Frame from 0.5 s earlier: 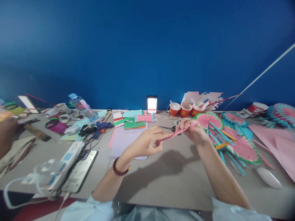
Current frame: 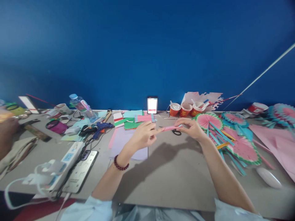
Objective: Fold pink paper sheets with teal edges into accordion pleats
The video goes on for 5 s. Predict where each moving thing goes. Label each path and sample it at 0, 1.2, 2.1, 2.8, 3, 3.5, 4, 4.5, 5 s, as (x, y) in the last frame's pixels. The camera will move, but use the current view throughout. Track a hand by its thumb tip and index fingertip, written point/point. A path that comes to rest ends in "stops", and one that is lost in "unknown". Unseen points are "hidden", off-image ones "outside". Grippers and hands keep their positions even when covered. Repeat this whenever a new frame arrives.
pleated pink paper with teal edges: (171, 128) (164, 135) (162, 137) stops
left hand: (153, 133)/(164, 130) (153, 137)/(157, 136) (154, 143)/(156, 142) (164, 147)/(163, 138) (162, 146)/(162, 138) (160, 145)/(162, 139) (161, 146)/(161, 138) (162, 146)/(164, 140) (162, 146)/(163, 140)
right hand: (176, 130)/(175, 127) (173, 138)/(170, 138) (174, 145)/(168, 141) (172, 145)/(167, 139) stops

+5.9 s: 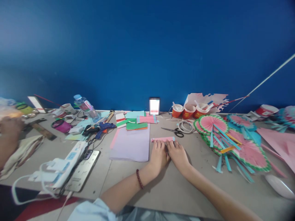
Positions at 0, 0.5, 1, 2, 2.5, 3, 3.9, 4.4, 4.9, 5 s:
left hand: (168, 151)/(166, 141) (166, 152)/(165, 142) (166, 151)/(165, 141) (164, 151)/(163, 141) (164, 152)/(162, 142) (164, 152)/(161, 143) (163, 152)/(161, 146) (162, 152)/(162, 141) (158, 144)/(159, 143) (158, 143)/(159, 143)

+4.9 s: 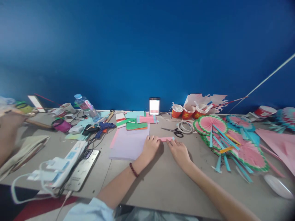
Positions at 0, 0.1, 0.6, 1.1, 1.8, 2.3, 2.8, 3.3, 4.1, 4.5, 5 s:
pleated pink paper with teal edges: (164, 139) (164, 139) (164, 140) (161, 135) (165, 131) (165, 136) (165, 138) stops
left hand: (158, 143)/(159, 142) (158, 142)/(159, 142) (158, 140)/(159, 141) (164, 144)/(164, 142) (159, 140)/(160, 139) (156, 139)/(160, 137) (155, 138)/(158, 137) (152, 140)/(157, 141) (155, 137)/(156, 138) stops
right hand: (173, 146)/(167, 140) (172, 145)/(169, 141) (171, 140)/(169, 141) (168, 142)/(166, 143) (167, 145)/(162, 140) (176, 139)/(171, 133) (174, 139)/(171, 138) (174, 141)/(170, 142) (174, 137)/(171, 139) (173, 138)/(171, 138) (174, 137)/(171, 136)

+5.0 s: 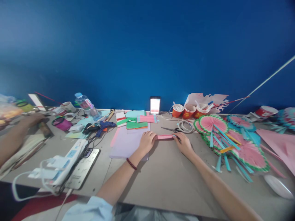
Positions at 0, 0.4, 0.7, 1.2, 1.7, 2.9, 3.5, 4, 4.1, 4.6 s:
pleated pink paper with teal edges: (165, 138) (166, 144) (165, 153) (166, 155) (165, 156) (168, 157) (168, 154) stops
left hand: (156, 137)/(157, 137) (164, 145)/(164, 143) (170, 145)/(170, 147) (171, 145)/(173, 149) (171, 146)/(174, 150) (172, 148)/(175, 150) (173, 149)/(173, 151) (172, 147)/(172, 151) (172, 148)/(172, 151) (174, 150)/(174, 152)
right hand: (174, 136)/(172, 135) (174, 136)/(171, 134) (171, 138)/(168, 135) (169, 139)/(166, 138) (170, 139)/(170, 135) (170, 139)/(164, 140) (171, 139)/(166, 140) (170, 143)/(165, 139) (169, 143)/(165, 140) (170, 141)/(167, 144)

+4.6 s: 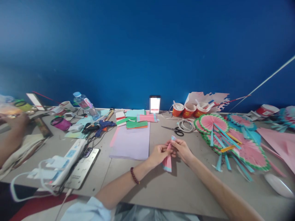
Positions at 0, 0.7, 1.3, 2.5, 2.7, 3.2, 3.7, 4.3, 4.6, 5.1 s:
pleated pink paper with teal edges: (169, 154) (170, 150) (171, 146) (172, 144) (172, 144) (173, 144) (174, 143) (173, 142) (173, 140) (170, 137)
left hand: (174, 150)/(174, 152) (174, 150)/(174, 151) (176, 155)/(176, 151) (174, 151)/(176, 152) (174, 150)/(176, 152) (176, 155)/(176, 148) (176, 156)/(177, 146) (175, 154)/(174, 146) (168, 145)/(169, 143) (161, 138)/(161, 135)
right hand: (170, 141)/(168, 143) (172, 139)/(169, 138) (169, 141)/(168, 140) (171, 140)/(169, 139) (171, 140)/(169, 139) (174, 137)/(172, 136) (174, 137)/(172, 136) (174, 137)/(172, 136) (177, 135)/(176, 133) (179, 134)/(179, 130)

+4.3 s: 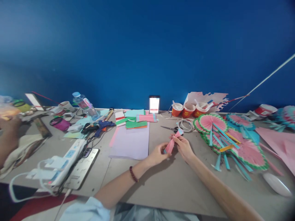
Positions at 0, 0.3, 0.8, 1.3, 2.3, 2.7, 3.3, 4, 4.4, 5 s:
pleated pink paper with teal edges: (172, 142) (172, 139) (169, 137) (166, 135) (159, 137) (160, 136) (157, 144) (167, 141) (166, 146) (167, 145)
left hand: (174, 154)/(174, 146) (168, 145)/(168, 143) (161, 138)/(160, 135) (157, 134)/(156, 133) (151, 129)/(150, 127) (156, 132)/(153, 128) (158, 134)/(156, 136) (166, 144)/(166, 145) (161, 150)/(164, 149) (164, 147)/(163, 146)
right hand: (173, 136)/(172, 136) (176, 135)/(175, 133) (178, 134)/(178, 130) (179, 134)/(178, 130) (167, 144)/(166, 142) (167, 144)/(165, 142) (165, 145)/(162, 141) (172, 138)/(171, 136) (173, 141)/(172, 141) (174, 137)/(172, 135)

